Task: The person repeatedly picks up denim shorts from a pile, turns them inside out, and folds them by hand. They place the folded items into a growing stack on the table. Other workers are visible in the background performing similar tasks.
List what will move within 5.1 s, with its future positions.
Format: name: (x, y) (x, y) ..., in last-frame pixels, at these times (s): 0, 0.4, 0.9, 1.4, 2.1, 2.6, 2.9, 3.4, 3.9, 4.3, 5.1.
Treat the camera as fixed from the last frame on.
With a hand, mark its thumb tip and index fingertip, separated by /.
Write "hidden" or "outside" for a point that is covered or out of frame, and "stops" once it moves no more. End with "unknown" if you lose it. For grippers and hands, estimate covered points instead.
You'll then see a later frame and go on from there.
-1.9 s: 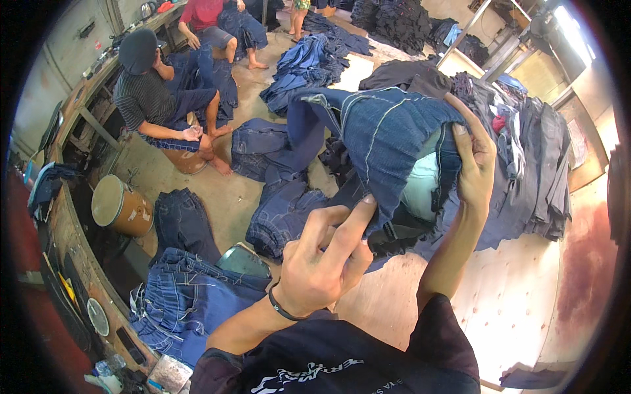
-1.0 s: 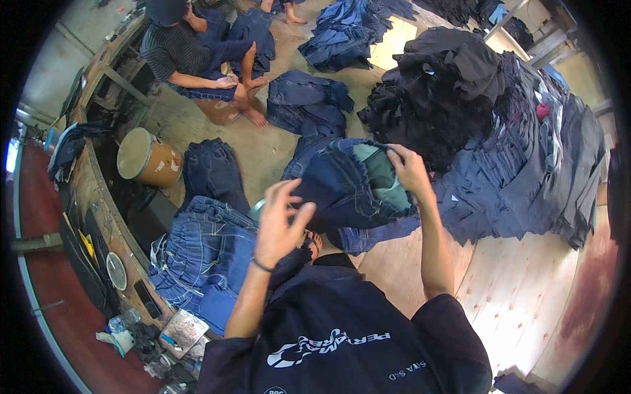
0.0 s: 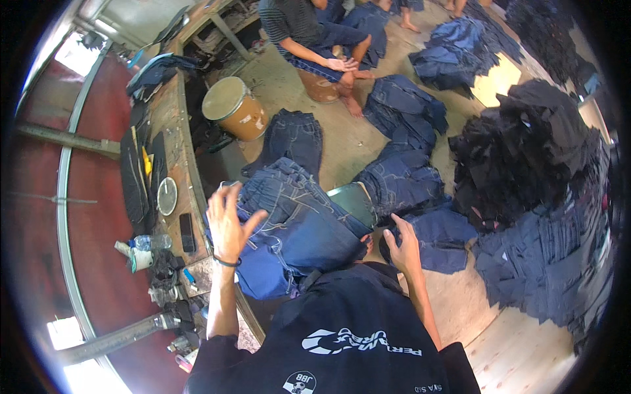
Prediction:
blue denim pants: (301, 217) (293, 217) (333, 227) (455, 204) (442, 216) (475, 238) (459, 241) (459, 241) (459, 241) (459, 241) hidden
blue denim pants: hidden hidden (230, 293) (493, 240) (450, 210) (388, 213) (384, 216) (492, 218) (476, 213) (464, 203) (407, 250)
left hand: (265, 217)/(238, 186) (263, 233)/(240, 208) (328, 259)/(307, 223) (437, 213)/(438, 194) (416, 238)/(407, 221) (315, 211)/(312, 201) (320, 209)/(319, 195) (387, 215)/(400, 184) (410, 246)/(428, 207) (328, 208)/(316, 183) (262, 233)/(239, 207)
right hand: (389, 233)/(395, 217) (337, 252)/(336, 232) (311, 302)/(336, 235) (478, 214)/(477, 191) (470, 208)/(456, 207) (496, 228)/(497, 221) (432, 238)/(442, 230) (417, 226)/(418, 213) (456, 229)/(456, 214) (486, 197)/(487, 187) (370, 208)/(375, 188)

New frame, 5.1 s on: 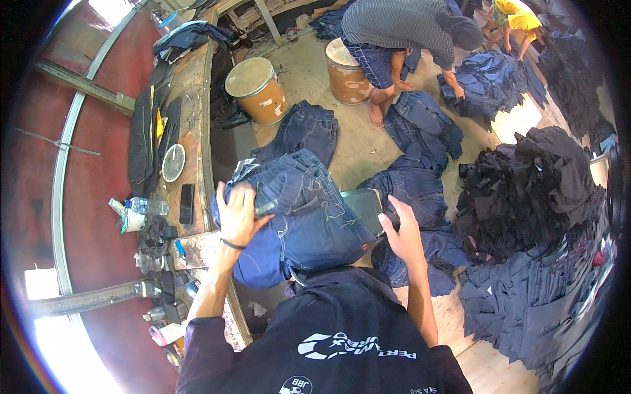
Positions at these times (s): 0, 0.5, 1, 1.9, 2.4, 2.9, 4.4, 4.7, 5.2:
blue denim pants: (306, 212) (395, 265) (524, 226) (446, 245) (457, 254) (454, 273) (494, 273) stops
blue denim pants: hidden (369, 276) (489, 211) (416, 220) (404, 233) (386, 216) (436, 233) (451, 245) (451, 235)
left hand: (268, 219)/(251, 189) (341, 271)/(351, 236) (472, 237)/(473, 227) (401, 269)/(400, 244) (393, 207)/(384, 197) (361, 189)/(354, 179) (430, 239)/(426, 238) (416, 242)/(421, 228) (442, 267)/(436, 256)
right hand: (382, 217)/(390, 198) (339, 303)/(341, 276) (448, 254)/(491, 230) (458, 252)/(453, 249) (481, 256)/(470, 259) (465, 272)/(474, 268) (428, 278)/(442, 263) (454, 265)/(460, 244) (447, 254)/(450, 244)

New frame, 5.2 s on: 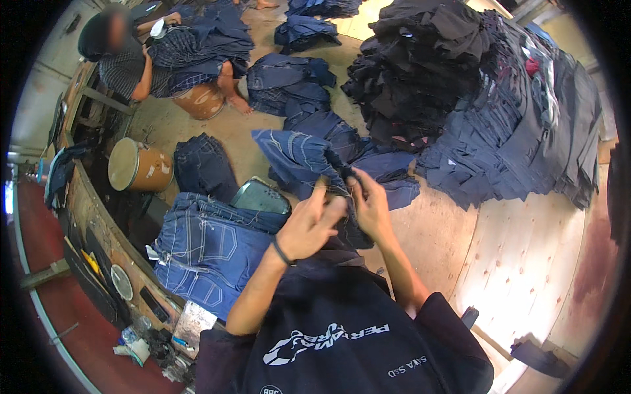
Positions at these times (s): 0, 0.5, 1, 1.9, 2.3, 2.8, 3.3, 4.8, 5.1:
blue denim pants: (315, 172) (385, 153) (411, 167) (366, 197) stops
blue denim pants: hidden hidden hidden hidden hidden (184, 261) (118, 365) (259, 100) (312, 118)
blue denim pants: hidden hidden hidden hidden hidden hidden (131, 368) (215, 77) (269, 105)
blue denim pants: hidden hidden hidden hidden hidden hidden (133, 381) (193, 80) (253, 108)
left hand: (343, 203)/(338, 193) (193, 250)/(166, 237) (183, 251)/(159, 250) (221, 276)/(203, 278) (208, 296)/(201, 299) (178, 288)/(199, 277) outside/(135, 365) (263, 101)/(275, 83) (299, 141)/(303, 139)
right hand: (355, 180)/(353, 168) (398, 134)/(397, 127) (454, 153)/(455, 147) (236, 245)/(222, 219) (196, 229)/(190, 206) (214, 259)/(199, 233) (200, 302)/(162, 270) (260, 146)/(309, 29) (346, 129)/(339, 98)

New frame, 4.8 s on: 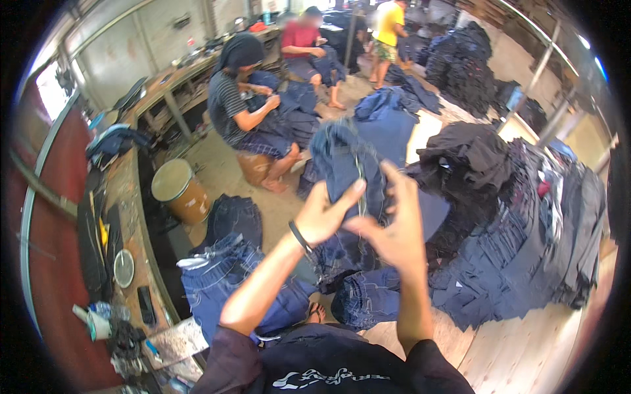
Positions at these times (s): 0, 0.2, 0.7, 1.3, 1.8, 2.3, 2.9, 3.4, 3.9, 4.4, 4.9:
blue denim pants: (360, 187) (380, 206) (370, 225) (381, 230) (383, 233) (369, 235) (375, 232) (392, 235) (370, 209) (370, 209) hidden
blue denim pants: (337, 163) (344, 193) (329, 242) (340, 246) (338, 253) (328, 244) (329, 240) (307, 274) (303, 261) (336, 240) (351, 232)
blue denim pants: (323, 158) (334, 191) (317, 230) (325, 236) (321, 243) (315, 234) (320, 232) (288, 258) (285, 248) (299, 217) (301, 224)
left hand: (362, 188)/(366, 181) (358, 223)/(358, 224) (352, 269)/(346, 270) (361, 281)/(353, 271) (364, 293)/(357, 269) (351, 267)/(346, 267) (348, 268)/(343, 262) (285, 266)/(269, 272) (279, 248)/(283, 253) (320, 247)/(306, 234) (325, 269)/(315, 244)
right hand: (351, 212)/(396, 159) (390, 224)/(390, 202) (385, 237)/(376, 230) (416, 241)/(408, 233) (415, 248)/(407, 237) (378, 288)/(385, 260) (372, 265)/(376, 250) (405, 229)/(406, 221) (321, 234)/(325, 228) (358, 237)/(347, 221) (382, 239)/(375, 214)

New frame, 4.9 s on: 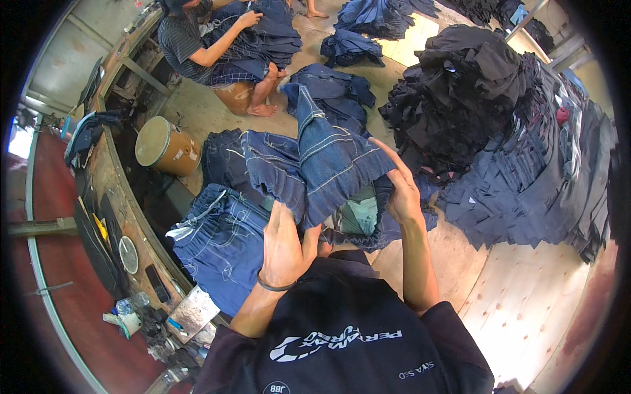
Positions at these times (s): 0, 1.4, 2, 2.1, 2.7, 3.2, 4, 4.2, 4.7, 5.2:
blue denim pants: (343, 167) (365, 147) (333, 158) stops
blue denim pants: (274, 172) (282, 219) (309, 193) (319, 180) (347, 179) (349, 194) (336, 196) (349, 199) (383, 206) (389, 206)
left hand: (314, 224)/(295, 196) (265, 230)/(259, 215) (296, 193)/(307, 186) (307, 187)/(316, 179) (314, 193)/(300, 168) (309, 167)/(299, 174) (287, 144)/(287, 162) (320, 160)/(329, 170) (376, 253)/(384, 216) (362, 222)/(366, 218)
right hand: (385, 175)/(373, 140) (392, 126)/(391, 117) (300, 193)/(316, 161) (323, 179)/(327, 162) (377, 158)/(374, 177) (383, 157)/(384, 175) (372, 157)/(375, 177) (356, 170)/(366, 174) (413, 221)/(408, 217) (379, 235)/(390, 210)

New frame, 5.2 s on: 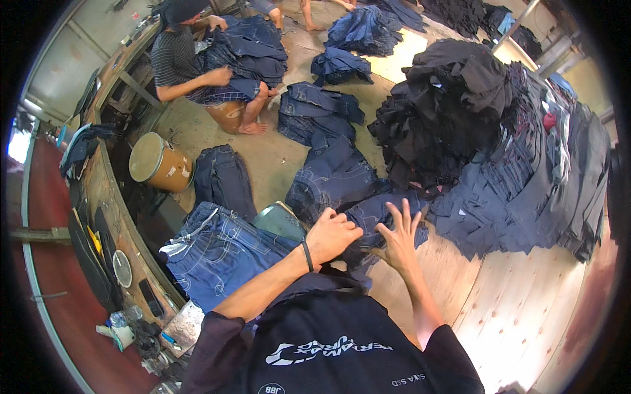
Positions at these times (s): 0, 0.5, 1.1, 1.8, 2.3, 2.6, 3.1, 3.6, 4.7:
blue denim pants: (375, 222) (372, 173) (362, 251) stops
blue denim pants: (227, 256) (227, 256) (227, 256) (254, 267) (326, 159) (334, 209) (325, 226) (339, 217) (382, 182)
bunch of blue denim pants: hidden hidden hidden (230, 296) (283, 147) (273, 214) (269, 228) (270, 233) (268, 243)
left hand: (349, 238)/(353, 234) (203, 231)/(183, 220) (207, 260)/(166, 250) (229, 326)/(214, 278) (326, 189)/(318, 183) (296, 217)/(286, 217) (309, 257)/(299, 261) (314, 260)/(306, 261) (250, 259)/(240, 242)
right hand: (367, 250)/(376, 226) (367, 159)/(378, 144) (241, 236)/(244, 207) (305, 266)/(300, 237) (320, 203)/(342, 149) (368, 186)/(362, 176) (357, 205)/(347, 202) (376, 205)/(365, 196) (389, 146)/(389, 142)

